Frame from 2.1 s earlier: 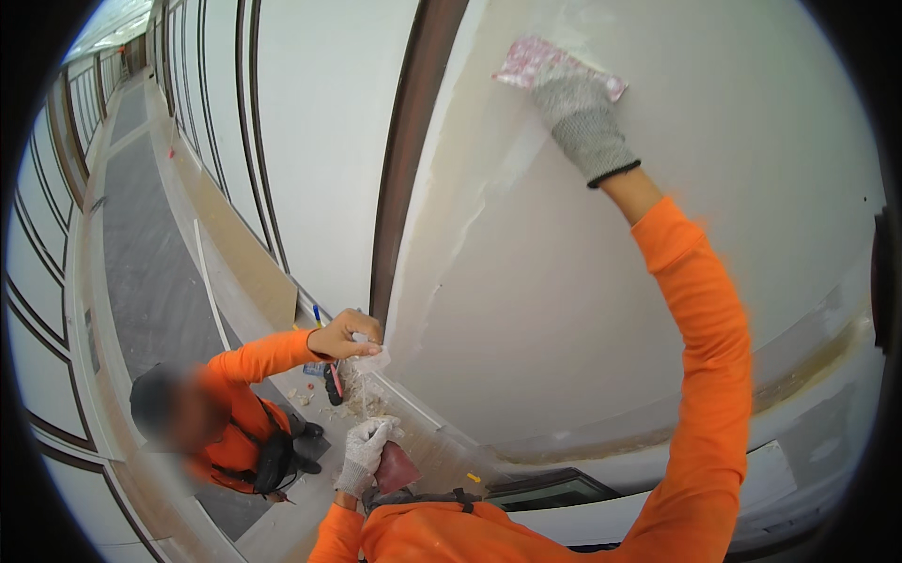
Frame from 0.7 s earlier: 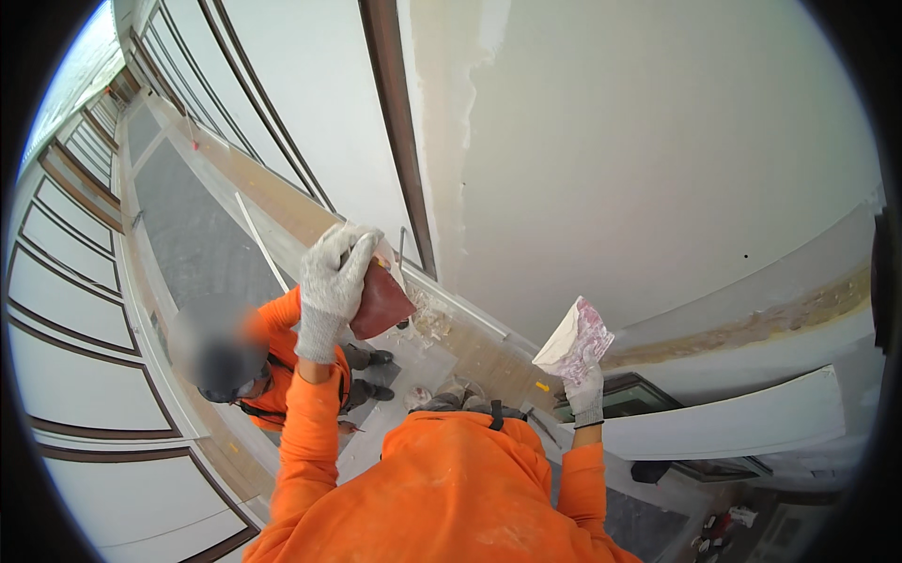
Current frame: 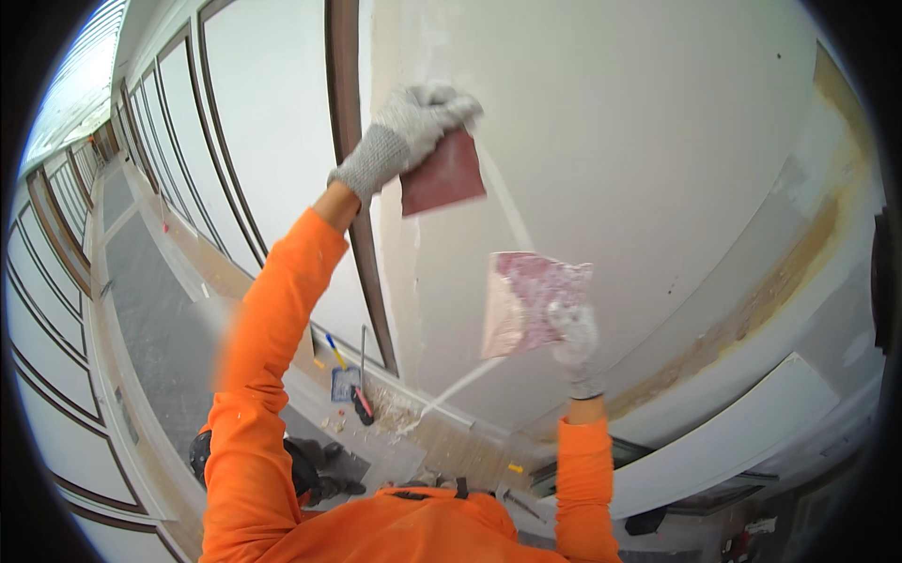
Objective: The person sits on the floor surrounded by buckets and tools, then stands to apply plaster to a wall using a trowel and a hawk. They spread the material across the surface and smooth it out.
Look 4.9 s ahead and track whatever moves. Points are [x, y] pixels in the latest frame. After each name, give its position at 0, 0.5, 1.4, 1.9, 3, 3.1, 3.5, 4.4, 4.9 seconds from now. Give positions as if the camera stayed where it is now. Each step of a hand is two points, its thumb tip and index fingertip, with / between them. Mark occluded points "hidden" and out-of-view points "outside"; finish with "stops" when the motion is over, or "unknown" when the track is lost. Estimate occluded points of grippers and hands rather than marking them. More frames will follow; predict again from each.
wide pink plaster spreader: [533, 301] [782, 146] hidden hidden hidden hidden hidden hidden hidden
small dark red scraper: [443, 173] outside outside outside outside outside outside hidden hidden
long white joint tape strip: [513, 225] [715, 60] [789, 127] [804, 151] [815, 166] [817, 163] [812, 161] [793, 193] [806, 230]
left hand: [465, 107]/[465, 119] outside outside outside outside outside outside [749, 10]/outside [771, 8]/[771, 2]
right hand: [548, 322]/[542, 302] [797, 163]/[788, 146] unknown

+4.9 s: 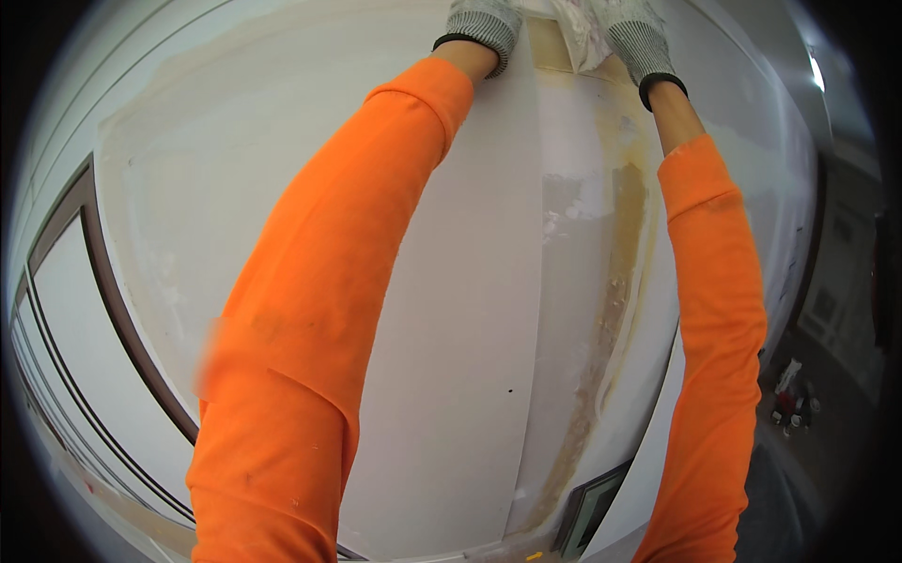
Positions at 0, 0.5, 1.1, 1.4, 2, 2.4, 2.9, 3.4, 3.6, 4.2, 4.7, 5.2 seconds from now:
wide pink plaster spreader: [584, 31] [586, 41] [627, 33] [595, 199] [410, 500] [437, 516] outside outside outside outside stops
small dark red scraper: hidden hidden [485, 76] [465, 256] outside outside outside outside outside outside outside outside
long white joint tape strip: [645, 239] [601, 248] [553, 261] [556, 376] stops
left hand: [502, 17]/[501, 10] [514, 9]/[505, 6] [523, 11]/[525, 3] [481, 156]/[495, 120] [367, 560]/[362, 546] outside outside outside outside outside outside outside
right hand: [601, 3]/[607, 7] [610, 8]/[616, 20] [646, 20]/[653, 37] [632, 228]/[625, 193] [431, 502]/[411, 498] [458, 516]/[441, 514] outside outside outside outside outside outside

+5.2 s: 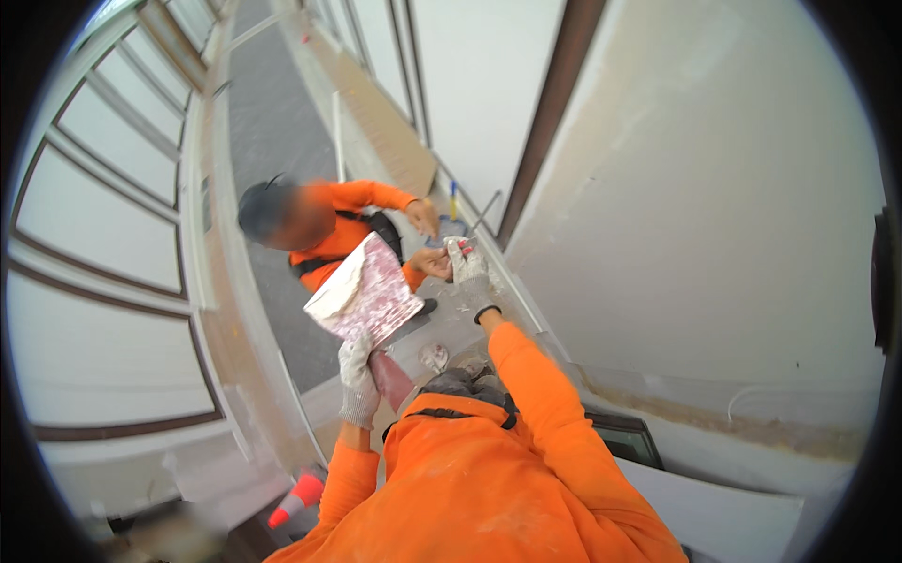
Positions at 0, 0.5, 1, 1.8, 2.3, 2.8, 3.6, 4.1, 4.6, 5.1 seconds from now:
wide pink plaster spreader: [364, 294] [531, 252] hidden hidden hidden hidden hidden hidden hidden hidden
small dark red scraper: [390, 380] [470, 350] hidden hidden hidden hidden hidden hidden hidden hidden
red utility knife: [462, 249] [792, 412] hidden hidden hidden hidden hidden hidden hidden hidden
left hand: [362, 336]/[375, 334] [473, 277]/[482, 282] unknown
right hand: [451, 248]/[449, 244] [787, 340]/[764, 303] unknown

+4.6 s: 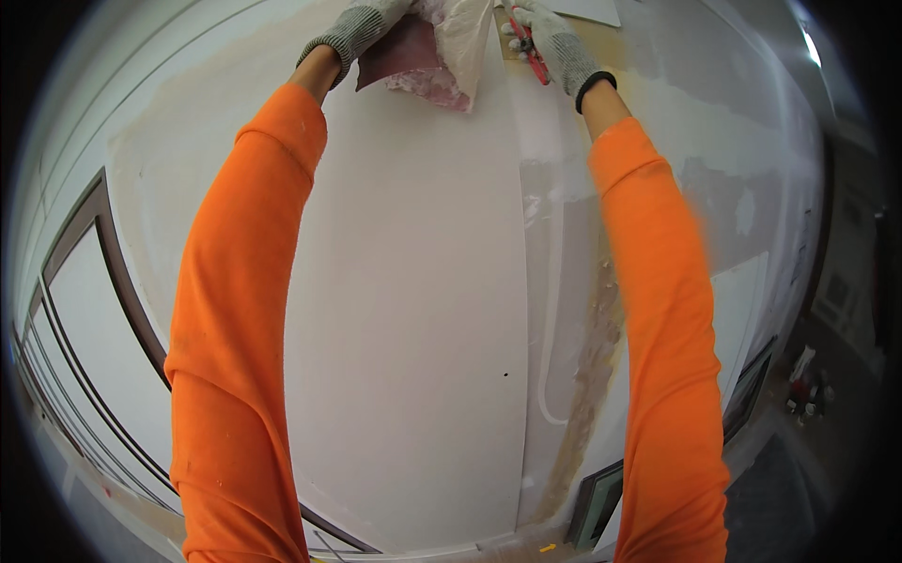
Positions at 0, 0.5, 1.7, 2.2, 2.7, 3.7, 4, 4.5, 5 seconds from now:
wide pink plaster spreader: [450, 56] [465, 59] [520, 44] [526, 37] [536, 31] [513, 90] [511, 200] [542, 299] [412, 560]
small dark red scraper: [399, 52] [436, 36] [497, 14] [507, 7] [512, 8] [490, 58] [477, 161] [502, 273] [372, 559]
long white joint tape strip: [551, 267] [551, 267] [584, 410] [574, 405] [564, 400] [665, 187] [606, 287] [536, 373] [459, 487]
red utility knife: [527, 46] [535, 44] hidden hidden hidden [666, 203] [640, 440] [733, 386] [531, 349]
left hand: outside/[418, 10] outside/[476, 4] outside outside outside [551, 28]/[551, 32] [564, 106]/[556, 109] [587, 196]/[550, 212] [401, 506]/[392, 508]
right hand: [517, 9]/[504, 9] [530, 6]/[521, 0] [533, 29]/[549, 24] [530, 10]/[549, 12] [538, 3]/[555, 8] [660, 197]/[654, 190] [636, 435]/[625, 432] [714, 335]/[684, 350] [495, 326]/[480, 330]

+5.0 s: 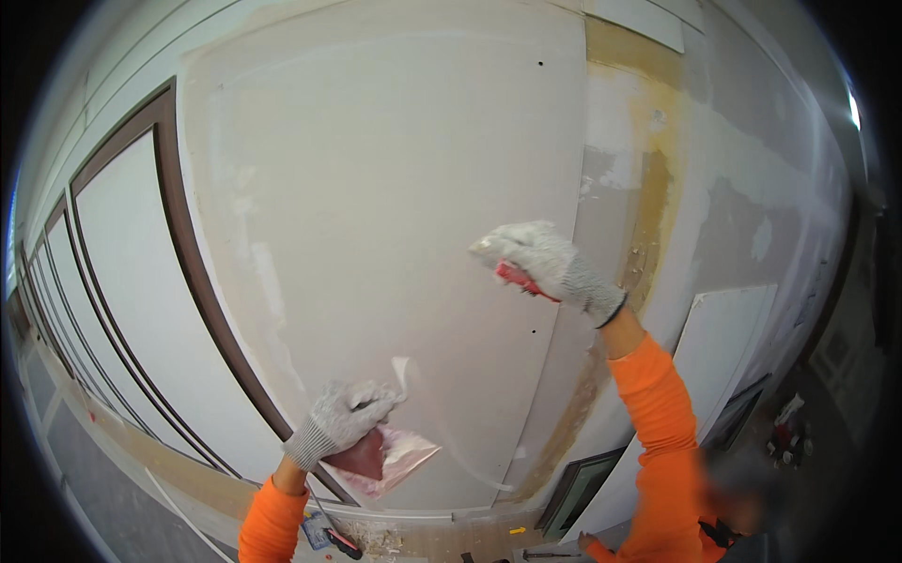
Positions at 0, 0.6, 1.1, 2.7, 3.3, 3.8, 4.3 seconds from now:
wide pink plaster spreader: [393, 462] [332, 555] [390, 557] outside outside outside [450, 447]
small dark red scraper: [358, 455] outside outside outside hidden hidden [441, 464]
long white joint tape strip: [444, 436] [384, 534] [382, 529] outside outside outside hidden
red utility knife: [521, 279] [433, 324] [467, 436] [416, 554] outside outside outside
left hand: [395, 403]/[386, 409] [289, 523]/[291, 512] [356, 538]/[344, 530] outside outside outside [411, 442]/[408, 435]
right hand: [494, 248]/[484, 256] [409, 306]/[398, 311] [435, 426]/[434, 436] [413, 557]/[421, 561] outside [427, 562]/outside [469, 486]/[460, 479]

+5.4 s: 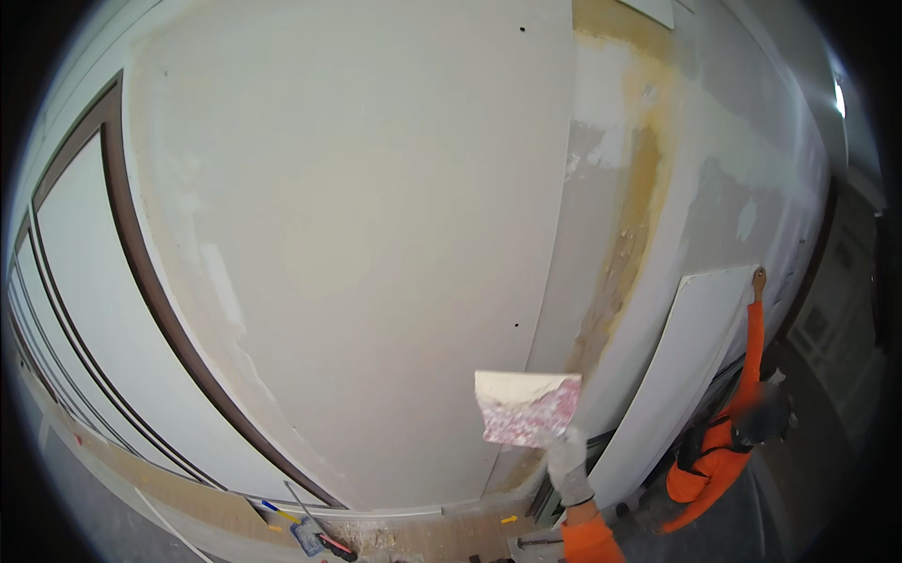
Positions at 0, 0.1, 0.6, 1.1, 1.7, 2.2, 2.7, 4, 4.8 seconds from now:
wide pink plaster spreader: [527, 407] [538, 392] [482, 207] [327, 199] [332, 224] [326, 229] [330, 227] [309, 235] [313, 237]
small dark red scraper: [403, 555] [398, 560] [467, 348] [341, 323] [353, 347] [347, 348] [353, 350] [335, 354] [341, 358]
left hand: [417, 552]/[416, 550] [418, 523]/[409, 527] [455, 267]/[453, 299] [303, 259]/[311, 282] [301, 285]/[315, 308] [292, 288]/[308, 315] [301, 287]/[313, 314] [299, 296]/[307, 311] [298, 297]/[311, 328]
right hand: [536, 433]/[536, 428] [554, 411]/[557, 409] [526, 237]/[518, 252] outside outside outside outside outside outside

